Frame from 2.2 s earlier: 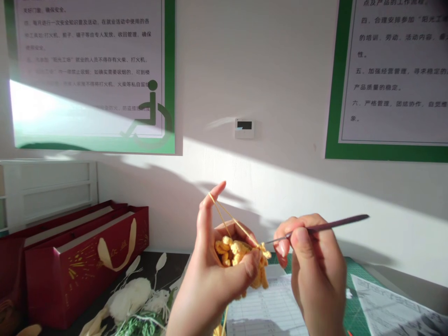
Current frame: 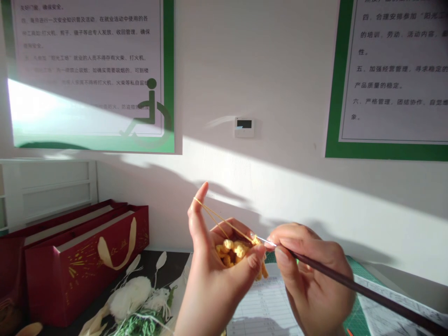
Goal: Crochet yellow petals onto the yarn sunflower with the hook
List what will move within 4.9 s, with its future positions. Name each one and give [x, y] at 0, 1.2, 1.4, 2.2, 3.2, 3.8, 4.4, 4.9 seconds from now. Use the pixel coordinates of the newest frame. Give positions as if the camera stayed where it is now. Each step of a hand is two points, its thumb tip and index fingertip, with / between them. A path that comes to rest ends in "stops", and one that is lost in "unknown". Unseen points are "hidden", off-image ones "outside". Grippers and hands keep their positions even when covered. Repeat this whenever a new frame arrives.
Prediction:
yellow crocheted sunflower: [240, 255] [239, 254] [239, 253] [256, 254] [270, 247] [261, 250] [250, 243] [257, 253]
dark-handled crochet hook: [350, 285] [300, 237] [294, 233] [321, 243] [350, 255] [304, 226] [328, 261] [314, 233]
left hand: [270, 237]/[209, 190] [266, 239]/[206, 187] [263, 237]/[206, 186] [228, 207]/[209, 181] [304, 244]/[238, 187] [277, 231]/[236, 189] [273, 229]/[232, 191] [284, 242]/[242, 195]
right hand: [274, 250]/[283, 249] [277, 229]/[276, 234] [276, 228]/[275, 232] [292, 229]/[292, 231] [312, 236]/[318, 236] [297, 223]/[291, 227] [272, 230]/[277, 232] [280, 230]/[287, 231]

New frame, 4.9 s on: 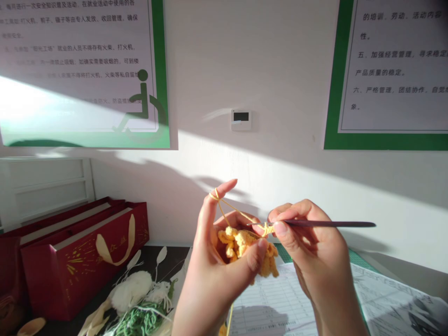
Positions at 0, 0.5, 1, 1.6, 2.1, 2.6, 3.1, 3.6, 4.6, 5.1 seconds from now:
yellow crocheted sunflower: [248, 248] [243, 247] [243, 248] [241, 251] [244, 253] [245, 253] [235, 246] [243, 250] [250, 264] [243, 253]
dark-handled crochet hook: [314, 224] [313, 231] [351, 272] [315, 213] [359, 240] [358, 285] [355, 281] [285, 212] [350, 256] [292, 213]
left hand: [279, 235]/[233, 185] [271, 235]/[224, 181] [273, 235]/[226, 183] [268, 235]/[229, 184] [276, 240]/[233, 186] [279, 240]/[228, 183] [266, 231]/[207, 174] [272, 236]/[230, 180] [280, 244]/[244, 189] [282, 239]/[253, 197]
right hand: [275, 221]/[283, 223] [268, 223]/[273, 226] [277, 234]/[286, 234] [293, 217]/[294, 219] [298, 237]/[301, 238] [279, 252]/[280, 255] [279, 245]/[279, 243] [279, 207]/[279, 225] [291, 244]/[295, 250] [284, 212]/[280, 229]

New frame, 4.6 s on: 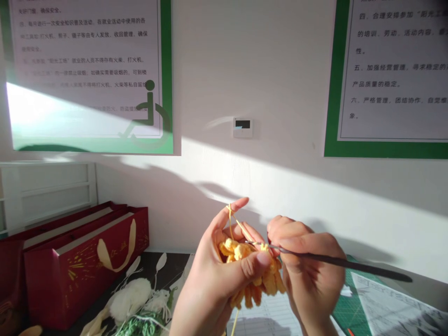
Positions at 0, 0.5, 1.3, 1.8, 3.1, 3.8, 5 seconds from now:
yellow crocheted sunflower: [252, 267] [246, 258] [256, 260] [257, 263] [255, 263] [251, 251] [251, 259]
dark-handled crochet hook: [333, 260] [288, 223] [308, 220] [323, 224] [289, 264] [322, 283] [328, 290]
left hand: [277, 250]/[246, 200] [278, 246]/[255, 208] [280, 261]/[255, 212] [281, 267]/[257, 213] [277, 264]/[258, 216] [271, 240]/[239, 194] [273, 250]/[254, 206]
right hand: [286, 250]/[289, 256] [282, 222]/[277, 237] [293, 221]/[290, 225] [298, 226]/[300, 230] [291, 268]/[283, 275] [278, 250]/[280, 248] [282, 251]/[281, 253]

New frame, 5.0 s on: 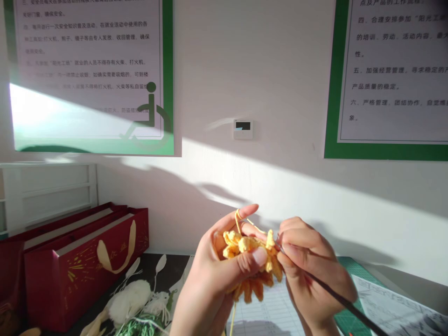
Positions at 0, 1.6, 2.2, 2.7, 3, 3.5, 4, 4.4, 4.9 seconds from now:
yellow crocheted sunflower: [253, 259] [250, 259] [245, 255] [247, 256] [247, 257] [246, 261] [258, 252] [260, 254] [264, 257]
dark-handled crochet hook: [329, 290] [273, 227] [317, 253] [314, 253] [311, 244] [314, 249] [328, 236] [309, 230] [322, 234]
left hand: [275, 251]/[256, 208] [273, 240]/[264, 225] [269, 236]/[249, 202] [250, 228]/[249, 209] [267, 232]/[252, 210] [277, 233]/[249, 201] [285, 256]/[259, 209] [288, 258]/[259, 211] [288, 258]/[260, 216]
right hand: [283, 252]/[283, 254] [273, 218]/[268, 233] [269, 231]/[273, 240] [272, 232]/[274, 240] [271, 232]/[274, 237] [270, 234]/[272, 235] [289, 228]/[291, 232] [284, 227]/[283, 230] [297, 231]/[297, 234]

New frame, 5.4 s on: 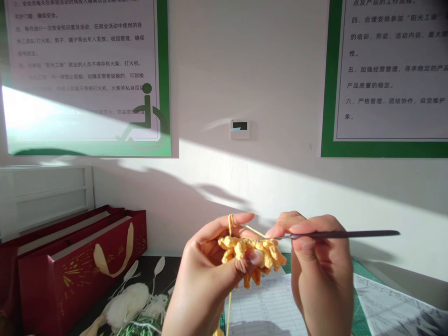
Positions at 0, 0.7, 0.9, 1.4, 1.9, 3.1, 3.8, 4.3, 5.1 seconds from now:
yellow crocheted sunflower: [253, 255] [250, 255] [246, 255] [243, 246] [249, 252] [247, 266] [245, 263] [249, 249] [245, 243]
dark-handled crochet hook: [337, 234] [279, 255] [276, 256] [301, 279] [314, 221] [293, 223] [282, 221] [281, 219] [287, 221]
left hand: [273, 251]/[252, 219] [274, 249]/[250, 217] [277, 248]/[252, 214] [271, 240]/[238, 197] [273, 258]/[252, 210] [271, 253]/[251, 200] [273, 246]/[260, 220] [275, 248]/[250, 209] [267, 242]/[247, 211]
right hand: [297, 231]/[296, 235] [286, 258]/[276, 261] [275, 257]/[265, 258] [275, 247]/[273, 247] [293, 221]/[288, 235] [290, 221]/[282, 229] [275, 216]/[270, 230] [280, 212]/[277, 229] [275, 217]/[272, 223]

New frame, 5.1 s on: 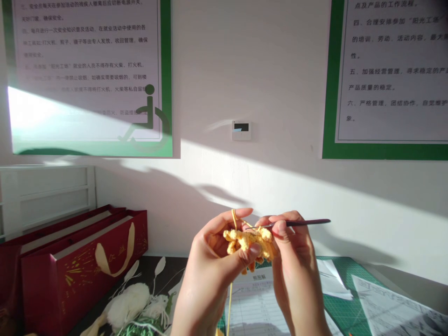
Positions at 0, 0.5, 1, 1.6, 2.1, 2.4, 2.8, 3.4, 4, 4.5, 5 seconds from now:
yellow crocheted sunflower: [249, 245] [250, 246] [251, 246] [246, 245] [254, 247] [255, 248] [254, 250] [251, 253] [256, 266] [243, 247] [255, 250]
dark-handled crochet hook: [290, 224] [303, 223] [349, 280] [312, 280] [347, 281] [331, 233] [296, 227] [299, 230] [305, 225] [287, 224] [308, 229]
left hand: [271, 244]/[251, 213] [269, 244]/[251, 214] [270, 243]/[251, 214] [271, 241]/[248, 208] [267, 240]/[241, 195] [269, 241]/[251, 205] [267, 240]/[250, 206] [269, 240]/[245, 197] [273, 254]/[258, 208] [267, 239]/[250, 210] [265, 239]/[253, 205]
right hand: [278, 220]/[275, 225] [287, 222]/[284, 226] [286, 242]/[282, 249] [271, 246]/[272, 247] [285, 247]/[284, 247] [302, 228]/[296, 233] [277, 224]/[280, 232] [282, 233]/[277, 236] [298, 225]/[292, 235] [271, 221]/[269, 233] [281, 225]/[279, 227]

